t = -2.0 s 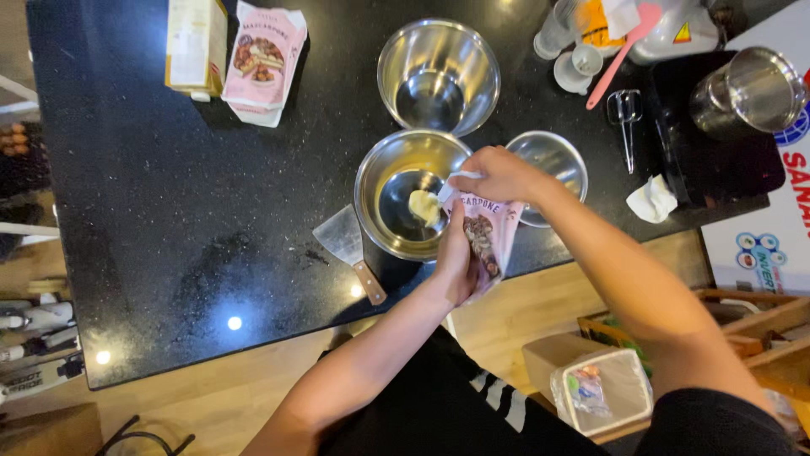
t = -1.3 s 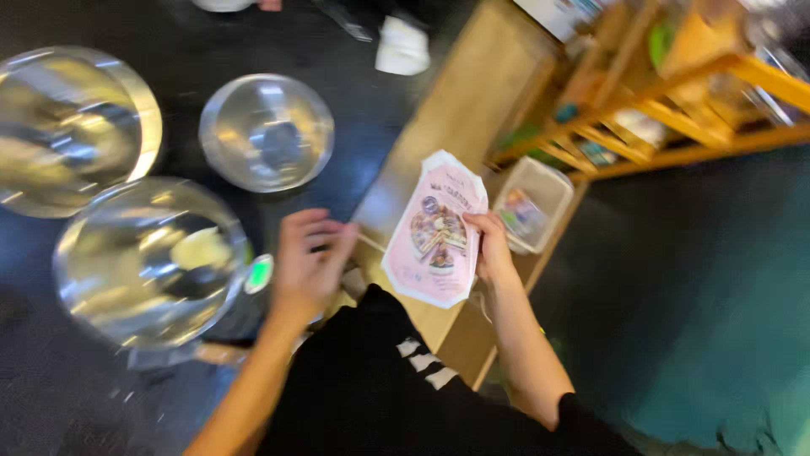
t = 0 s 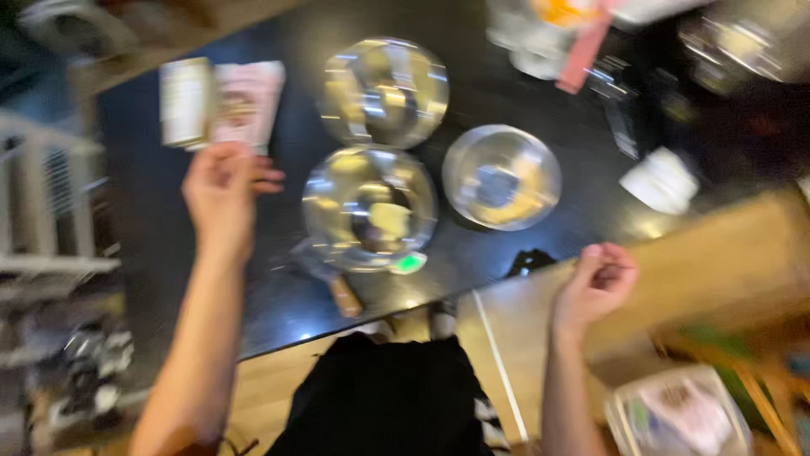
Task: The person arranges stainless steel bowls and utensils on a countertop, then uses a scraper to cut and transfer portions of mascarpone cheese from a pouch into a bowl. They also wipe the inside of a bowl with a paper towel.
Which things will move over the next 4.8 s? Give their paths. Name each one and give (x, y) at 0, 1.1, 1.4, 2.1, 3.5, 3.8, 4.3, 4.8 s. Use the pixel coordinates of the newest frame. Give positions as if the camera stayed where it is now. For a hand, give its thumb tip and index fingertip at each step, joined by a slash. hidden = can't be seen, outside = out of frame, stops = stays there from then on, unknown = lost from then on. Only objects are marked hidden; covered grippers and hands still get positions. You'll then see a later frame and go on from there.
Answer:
pink mascarpone pouch: (246, 106) (232, 119) (225, 151) (191, 148) (161, 191) (164, 195) (165, 201) (163, 208)
left hand: (249, 154)/(244, 151) (238, 159)/(215, 165) (213, 173)/(186, 176) (158, 110)/(152, 111) (129, 181)/(131, 196) (119, 185)/(122, 189) (132, 189)/(126, 196) (108, 195)/(111, 193)
right hand: (593, 248)/(605, 250) (221, 240)/(227, 236) (178, 267)/(188, 267) (163, 285)/(172, 280) (141, 189)/(136, 178) (155, 202)/(147, 178) (151, 200)/(149, 182) (148, 194)/(156, 186)

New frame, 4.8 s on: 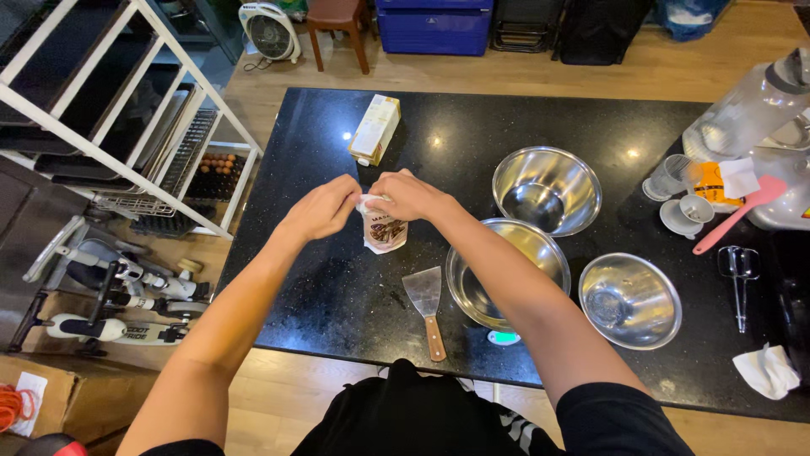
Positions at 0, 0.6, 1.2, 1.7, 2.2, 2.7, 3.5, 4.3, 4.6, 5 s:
pink mascarpone pouch: (385, 223) (384, 219) (393, 214) (427, 225) (477, 335) (531, 363) (599, 338) (620, 316) (619, 310) (632, 304)
left hand: (359, 198)/(355, 196) (356, 198)/(349, 200) (341, 232)/(327, 236) (417, 198)/(421, 184) (516, 290)/(520, 294) (543, 304)/(551, 318) (583, 282)/(594, 289) (559, 259)/(583, 265) (556, 258)/(580, 263) (559, 257)/(584, 253)
right hand: (371, 205)/(373, 200) (368, 204)/(373, 209) (395, 213)/(393, 187) (430, 201)/(444, 185) (521, 284)/(518, 293) (551, 295)/(548, 307) (579, 283)/(578, 292) (568, 258)/(580, 264) (555, 255)/(567, 267) (556, 246)/(574, 248)

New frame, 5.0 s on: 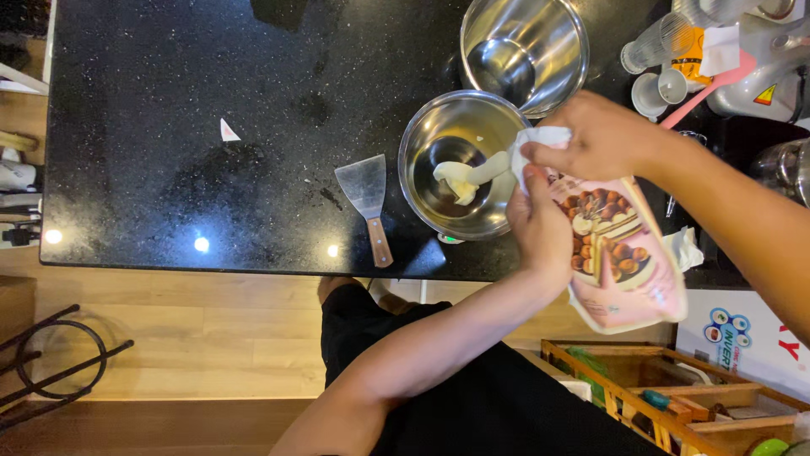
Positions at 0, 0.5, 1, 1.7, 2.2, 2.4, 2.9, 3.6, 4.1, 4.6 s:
pink mascarpone pouch: (610, 234) (629, 181) (570, 158) (556, 242) (532, 253) (530, 252) (568, 245) (596, 228) (577, 228) (530, 239)
left hand: (532, 169)/(561, 165) (565, 118)/(591, 128) (535, 101)/(557, 111) (571, 204)/(562, 210) (543, 201)/(542, 221) (533, 196)/(539, 206) (539, 185)/(553, 189) (553, 173)/(569, 165) (548, 190)/(556, 176) (526, 187)/(523, 186)
right hand: (532, 156)/(552, 158) (607, 96)/(638, 43) (577, 162)/(563, 159) (559, 231)/(552, 239) (548, 197)/(558, 212) (533, 180)/(533, 202) (534, 169)/(554, 186) (546, 157)/(557, 157) (559, 169)/(549, 173) (540, 186)/(534, 180)

